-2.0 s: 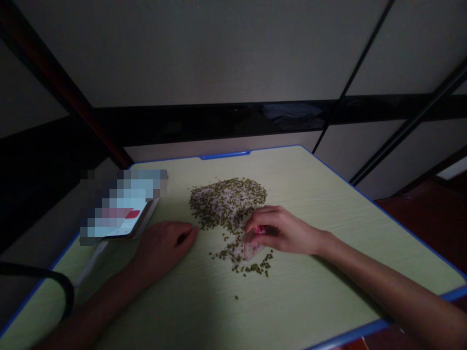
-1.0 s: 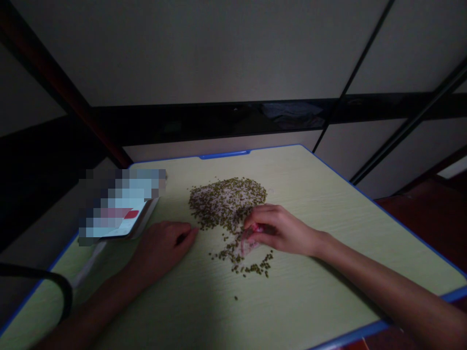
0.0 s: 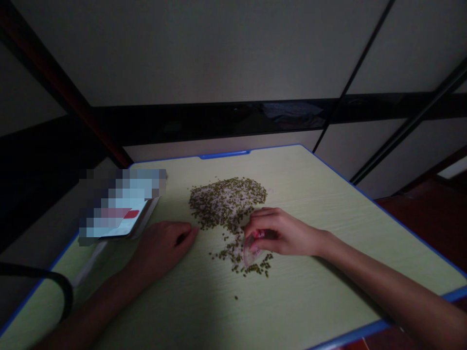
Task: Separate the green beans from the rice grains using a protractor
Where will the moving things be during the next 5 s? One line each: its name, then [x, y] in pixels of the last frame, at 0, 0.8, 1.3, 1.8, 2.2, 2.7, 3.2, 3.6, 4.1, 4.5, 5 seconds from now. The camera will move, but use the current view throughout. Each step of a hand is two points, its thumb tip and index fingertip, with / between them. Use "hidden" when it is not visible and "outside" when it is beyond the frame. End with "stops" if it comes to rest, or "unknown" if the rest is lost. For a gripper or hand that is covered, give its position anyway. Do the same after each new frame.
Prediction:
clear pink plastic protractor: [252, 251] [251, 253] [250, 250] [249, 254] [243, 255] [238, 257] [233, 260] [234, 257] [234, 250] [232, 248] [228, 252]
right hand: [248, 250]/[248, 248] [247, 252]/[248, 251] [244, 248]/[244, 245] [244, 250]/[244, 249] [241, 254]/[242, 253] [235, 258]/[236, 255] [230, 259]/[230, 255] [232, 258]/[234, 255] [233, 247]/[233, 245] [230, 245]/[232, 244] [225, 250]/[225, 248]

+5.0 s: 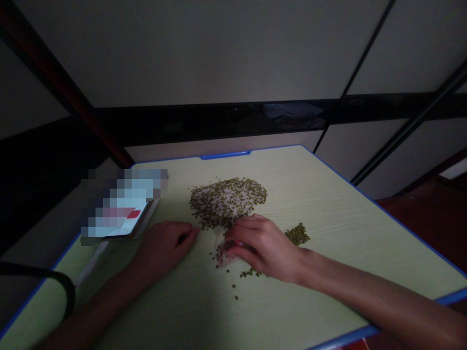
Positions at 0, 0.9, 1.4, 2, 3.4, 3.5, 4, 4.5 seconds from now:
clear pink plastic protractor: [228, 253] [231, 247] [225, 249] [221, 256] [242, 257] [245, 238] [217, 327] [260, 297]
small batch of green beans: [252, 272] [252, 272] [252, 272] [252, 272] [259, 272] stops
right hand: [226, 251]/[226, 249] [229, 244]/[231, 246] [225, 246]/[225, 245] [221, 256]/[220, 255] [246, 254]/[240, 250] [251, 237]/[241, 233] [227, 321]/[223, 313] [260, 282]/[269, 281]

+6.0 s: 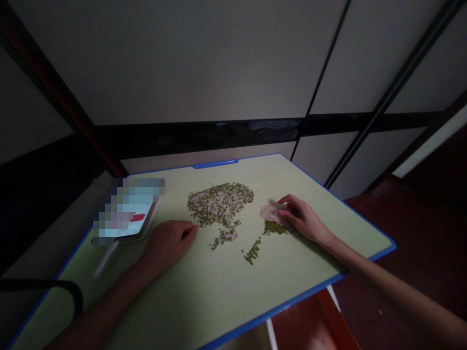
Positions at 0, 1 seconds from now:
clear pink plastic protractor: [274, 214] [259, 225]
right hand: [278, 211]/[279, 208] [263, 223]/[259, 219]

